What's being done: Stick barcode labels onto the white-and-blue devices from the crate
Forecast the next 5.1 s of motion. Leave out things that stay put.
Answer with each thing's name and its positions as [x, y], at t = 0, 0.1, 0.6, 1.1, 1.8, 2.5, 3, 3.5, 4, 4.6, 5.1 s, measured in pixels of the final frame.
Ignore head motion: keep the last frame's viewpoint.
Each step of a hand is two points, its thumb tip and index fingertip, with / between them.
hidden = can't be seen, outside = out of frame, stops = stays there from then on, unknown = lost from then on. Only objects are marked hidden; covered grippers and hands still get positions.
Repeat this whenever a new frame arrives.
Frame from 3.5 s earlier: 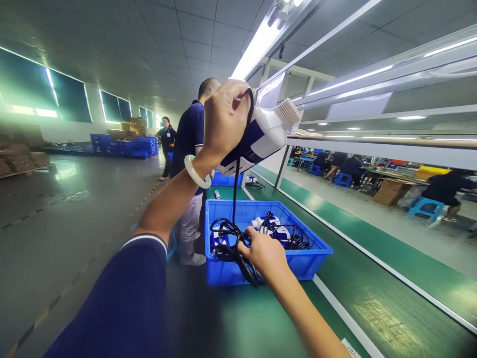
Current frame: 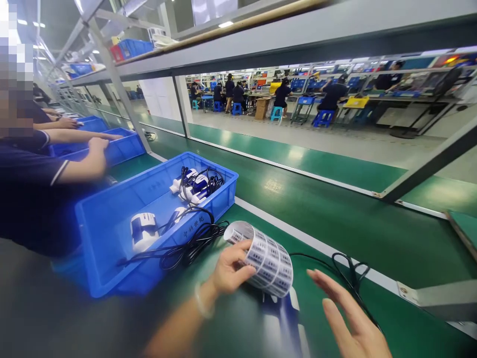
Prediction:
curled sheet of barcode labels: [262, 261] [269, 272] [255, 273] [246, 273] [239, 279] [235, 276] [235, 275] [239, 277] [242, 276] [243, 282] [248, 293]
small barcode label: hidden hidden hidden hidden hidden hidden hidden [252, 265] [251, 263] [350, 323] outside
left hand: [254, 268]/[250, 271] [259, 285]/[250, 287] [237, 253]/[252, 257] [243, 261]/[251, 262] [251, 261]/[257, 258] [250, 272]/[246, 277] [251, 271]/[252, 274] [253, 270]/[255, 274] [254, 267]/[261, 264] [249, 246]/[243, 229] [243, 265]/[250, 257]

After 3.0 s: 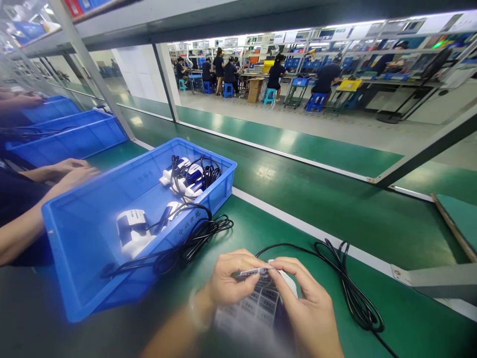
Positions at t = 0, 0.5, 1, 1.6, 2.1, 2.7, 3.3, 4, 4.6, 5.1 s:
white-and-blue corded device: [285, 298] [285, 298] [285, 298] [285, 298] [285, 298] [285, 298] [294, 329] [324, 337] [317, 336] [317, 335]
curled sheet of barcode labels: [252, 301] [254, 300] [257, 297] [248, 288] [247, 292] [235, 282] [222, 298] stops
small barcode label: hidden [260, 268] [258, 264] [365, 322] [378, 353] [370, 357] outside outside [322, 355] [323, 352]
left hand: [260, 275]/[261, 281] [262, 273]/[265, 279] [262, 270]/[270, 266] [253, 243]/[245, 225] [246, 263]/[253, 253] [236, 281]/[225, 284] [271, 275]/[273, 282] [322, 299]/[330, 310] [325, 311]/[334, 320] [325, 310]/[333, 319]
right hand: [273, 269]/[271, 272] [275, 271]/[269, 263] [273, 273]/[268, 263] [376, 328]/[378, 320] outside/[387, 336] outside/[377, 343] unknown

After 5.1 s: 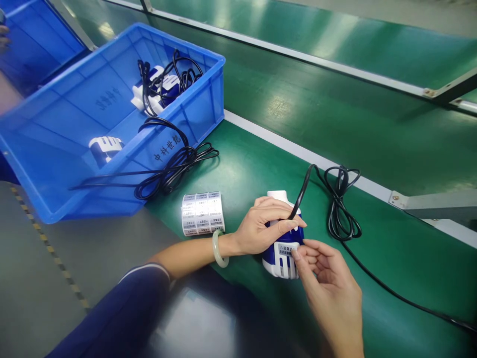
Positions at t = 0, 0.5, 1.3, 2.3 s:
left hand: [299, 221]/[306, 229] [299, 222]/[307, 229] [303, 229]/[308, 235] [294, 206]/[304, 212]
right hand: [297, 252]/[303, 242] [296, 252]/[303, 242] [284, 246]/[306, 222] [344, 221]/[346, 204]

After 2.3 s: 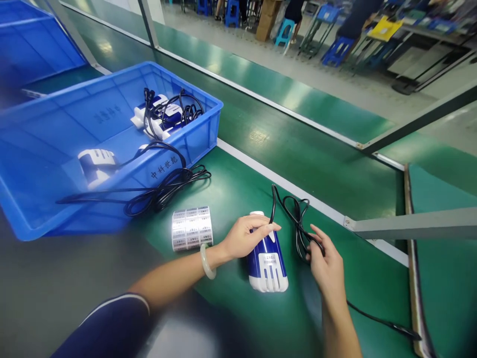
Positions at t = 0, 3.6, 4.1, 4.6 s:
white-and-blue corded device: [265, 256] [202, 88] stops

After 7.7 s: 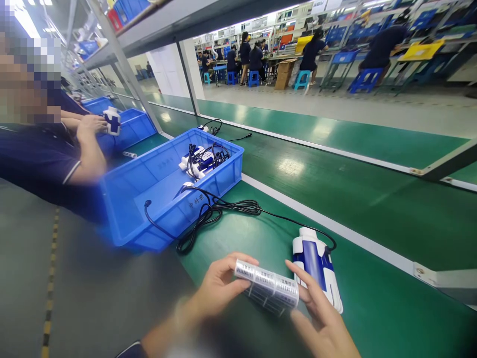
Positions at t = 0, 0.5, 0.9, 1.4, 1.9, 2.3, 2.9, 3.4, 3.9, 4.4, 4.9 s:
white-and-blue corded device: [315, 268] [315, 268] [315, 268] [315, 268] [315, 268] [315, 268] [315, 268] [323, 278] [331, 274] [314, 261] [312, 262]
curled sheet of barcode labels: [267, 284] [261, 291] [271, 291] [266, 296] [265, 307] [265, 298] [250, 271] [253, 259] stops
small barcode label: hidden hidden hidden hidden [267, 294] [266, 283] [313, 293] [394, 315] [331, 308] [311, 300] [310, 298]
left hand: [250, 282]/[252, 274] [249, 290]/[254, 288] [255, 307]/[262, 289] [258, 289]/[265, 296] [263, 298]/[282, 295] [266, 291]/[277, 289] [237, 235]/[236, 220] [346, 250]/[333, 239] [312, 250]/[317, 260] [314, 257]/[320, 266] [315, 257]/[318, 267]
right hand: [289, 300]/[287, 266] [290, 291]/[284, 265] [289, 298]/[285, 278] [288, 298]/[285, 281] [282, 301]/[275, 294] [286, 299]/[274, 285] [326, 306]/[320, 304] [401, 313]/[392, 307] [346, 308]/[345, 301] [325, 303]/[331, 302] [322, 302]/[327, 301]

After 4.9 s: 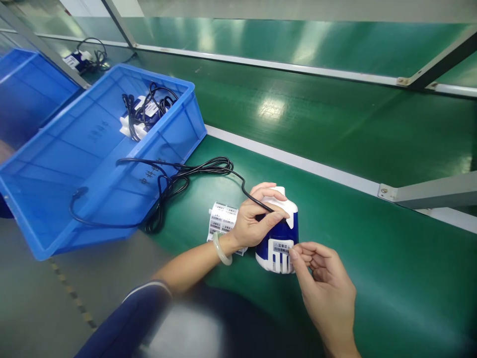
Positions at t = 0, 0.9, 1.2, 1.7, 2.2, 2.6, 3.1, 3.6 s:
white-and-blue corded device: [277, 233] [280, 236] [281, 238] [271, 244] [263, 250] [256, 247] [256, 242] [264, 240]
small barcode label: [282, 248] [283, 248] [283, 250] [277, 255] [274, 248] [277, 240] [282, 237] [285, 240]
left hand: [286, 213]/[290, 220] [288, 216]/[291, 222] [288, 218]/[293, 223] [285, 220]/[289, 228] [277, 202]/[283, 215] [254, 182]/[280, 195] [284, 212]/[280, 196] [286, 223]/[285, 199]
right hand: [293, 250]/[299, 247] [293, 250]/[299, 242] [285, 246]/[303, 228] [290, 242]/[294, 214] [290, 231]/[287, 210] [292, 203]/[289, 190] [249, 181]/[253, 161] [295, 233]/[311, 202]

